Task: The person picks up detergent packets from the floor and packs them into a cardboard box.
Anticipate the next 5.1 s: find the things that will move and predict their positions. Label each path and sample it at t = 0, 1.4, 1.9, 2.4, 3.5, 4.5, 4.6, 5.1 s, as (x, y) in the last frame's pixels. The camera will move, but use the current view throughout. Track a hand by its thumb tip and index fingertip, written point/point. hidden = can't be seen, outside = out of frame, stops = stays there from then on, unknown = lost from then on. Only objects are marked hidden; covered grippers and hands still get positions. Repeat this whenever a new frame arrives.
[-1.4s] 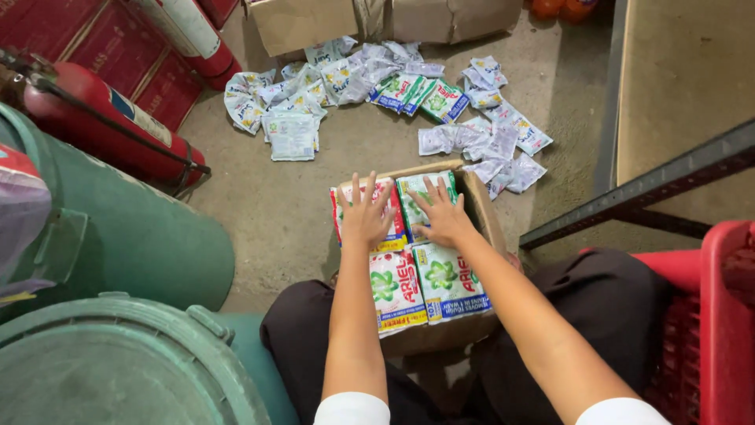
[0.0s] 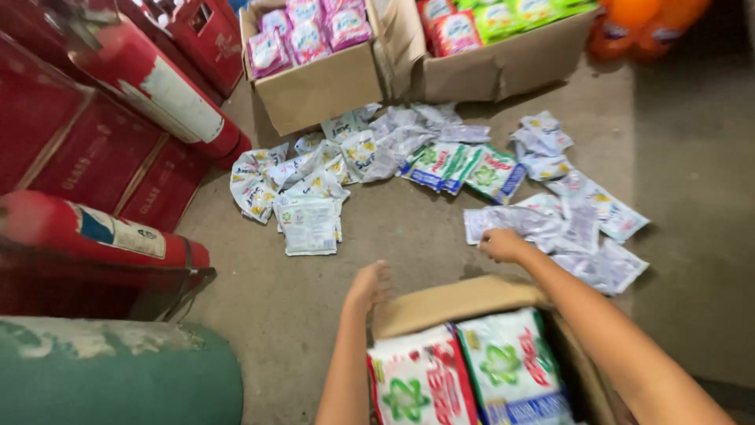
long strip of green Ariel detergent packets: (441, 164) (449, 308) (477, 387) (360, 333) outside (627, 401) (637, 409) (557, 408)
left hand: (375, 265)/(376, 269) (398, 262)/(423, 300) (438, 301)/(451, 295) (427, 393)/(403, 337) outside/(510, 420) (429, 373)/(423, 370) (420, 351)/(467, 398) (459, 352)/(488, 341)
right hand: (479, 242)/(484, 244) (471, 261)/(484, 258) outside (536, 405)/(534, 365) (637, 404)/(641, 377) (751, 371)/outside outside outside

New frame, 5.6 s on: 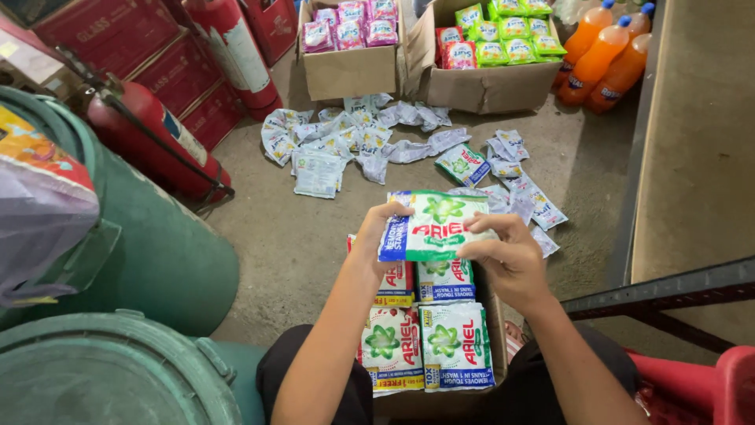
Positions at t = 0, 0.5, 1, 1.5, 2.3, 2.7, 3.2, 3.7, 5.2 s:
long strip of green Ariel detergent packets: (436, 226) (456, 239) (474, 233) (463, 222) (466, 222) (578, 173) (569, 147) (439, 223) (467, 239)
left hand: (410, 208)/(423, 208) (434, 229)/(438, 199) (452, 238)/(452, 216) (457, 229)/(453, 219) (407, 211)/(401, 190) (413, 200)/(419, 198) (400, 190)/(415, 191) (418, 198)/(448, 203) (433, 207)/(468, 216)
right hand: (468, 255)/(463, 254) (502, 209)/(482, 206) (527, 205)/(525, 206) (471, 235)/(499, 186) (473, 234)/(464, 223) (592, 177)/(586, 170) (589, 163)/(576, 145) (470, 223)/(447, 215) (495, 211)/(506, 206)

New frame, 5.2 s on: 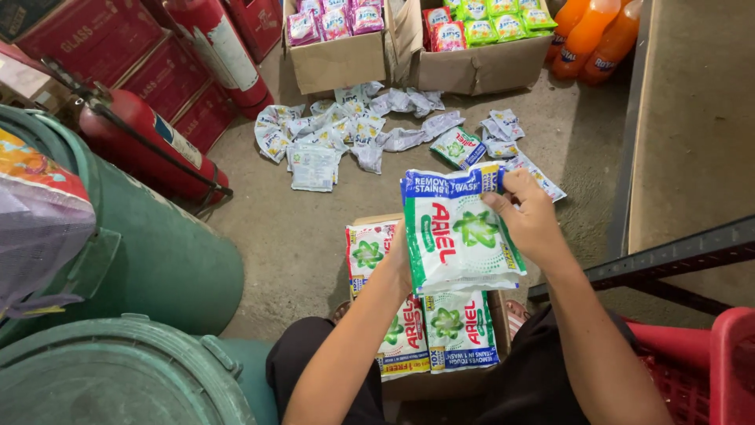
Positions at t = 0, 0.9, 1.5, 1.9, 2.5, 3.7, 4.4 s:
long strip of green Ariel detergent packets: (460, 230) (432, 213) (463, 224) (467, 217) (467, 210) (446, 209) (453, 211)
left hand: (425, 201)/(460, 207) (394, 193)/(415, 193) (429, 202)/(455, 211) (399, 179)/(419, 184) (434, 197)/(412, 174) (415, 193)/(444, 186) (417, 196)/(435, 194)
right hand: (486, 200)/(497, 194) (477, 203)/(442, 213) (493, 207)/(459, 206) (502, 201)/(471, 195) (506, 192)/(470, 182) (486, 200)/(465, 200) (492, 193)/(491, 197)

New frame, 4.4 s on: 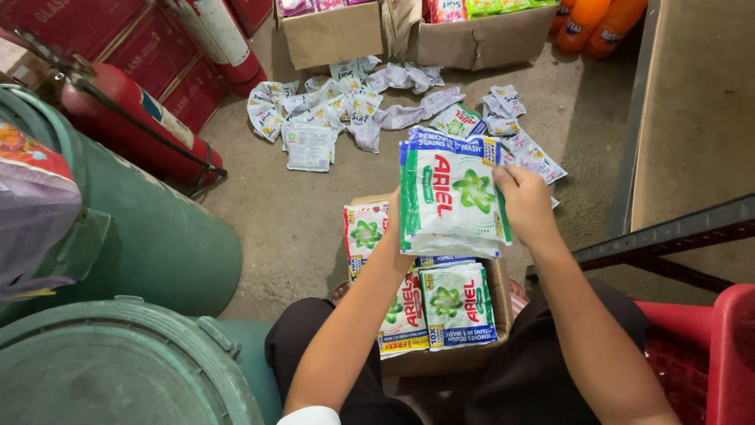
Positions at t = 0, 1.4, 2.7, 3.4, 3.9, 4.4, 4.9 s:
long strip of green Ariel detergent packets: (453, 192) (455, 191) (441, 221) (439, 225) (451, 252) stops
left hand: (416, 177)/(435, 176) (402, 166)/(439, 168) (423, 234)/(403, 205) (435, 230)/(425, 202) (352, 162)/(352, 157) (265, 215)/(271, 224) (303, 187)/(283, 179)
right hand: (494, 173)/(493, 177) (483, 183)/(471, 183) (456, 219)/(464, 206) (428, 226)/(437, 196) (456, 155)/(458, 162) (458, 162)/(465, 149) (452, 150)/(460, 121)

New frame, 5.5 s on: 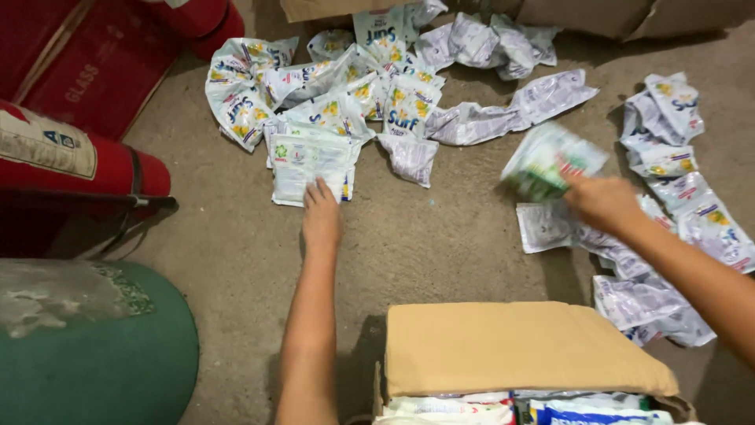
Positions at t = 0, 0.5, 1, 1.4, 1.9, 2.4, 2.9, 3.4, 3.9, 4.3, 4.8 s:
short strip of green Ariel detergent packets: (551, 164) (568, 286) (652, 272) hidden outside outside outside hidden outside outside outside
pale white detergent packets with printed backs: (310, 169) (375, 235) (358, 180) (386, 265) stops
left hand: (334, 209)/(314, 179) (344, 263)/(334, 249) (359, 247)/(352, 224) outside outside outside outside outside outside unknown
right hand: (570, 196)/(562, 174) (616, 292)/(605, 278) outside unknown

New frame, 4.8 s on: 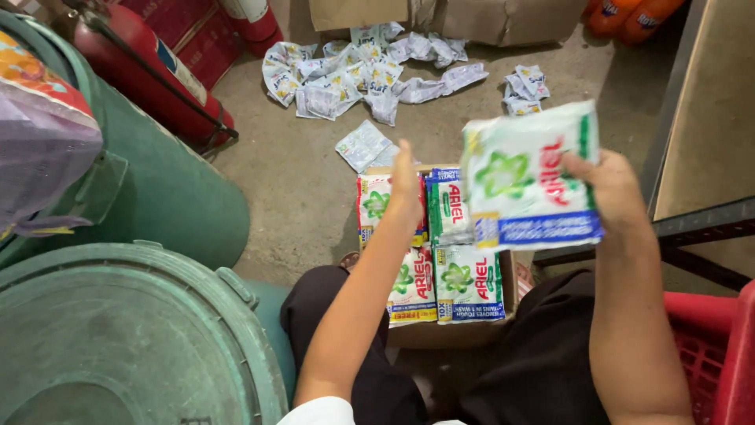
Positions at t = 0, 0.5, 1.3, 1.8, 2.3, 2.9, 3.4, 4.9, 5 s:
short strip of green Ariel detergent packets: (531, 177) (482, 188) (476, 268) (473, 273) (477, 281) (479, 287) (481, 289) (494, 278) (494, 278)
left hand: (403, 144)/(409, 148) (443, 167)/(474, 172) (437, 237)/(457, 239) (465, 267)/(442, 254) (461, 270)/(447, 262) (458, 275)/(440, 251) (457, 276)/(444, 258) (518, 214)/(524, 183) (513, 217)/(513, 178)
right hand: (567, 157)/(557, 156) (510, 167)/(500, 170) (496, 254)/(508, 244) (502, 255)/(506, 250) (512, 274)/(518, 276) (514, 272)/(522, 273) (521, 274)/(537, 276) (445, 281)/(467, 247) (446, 280)/(464, 253)

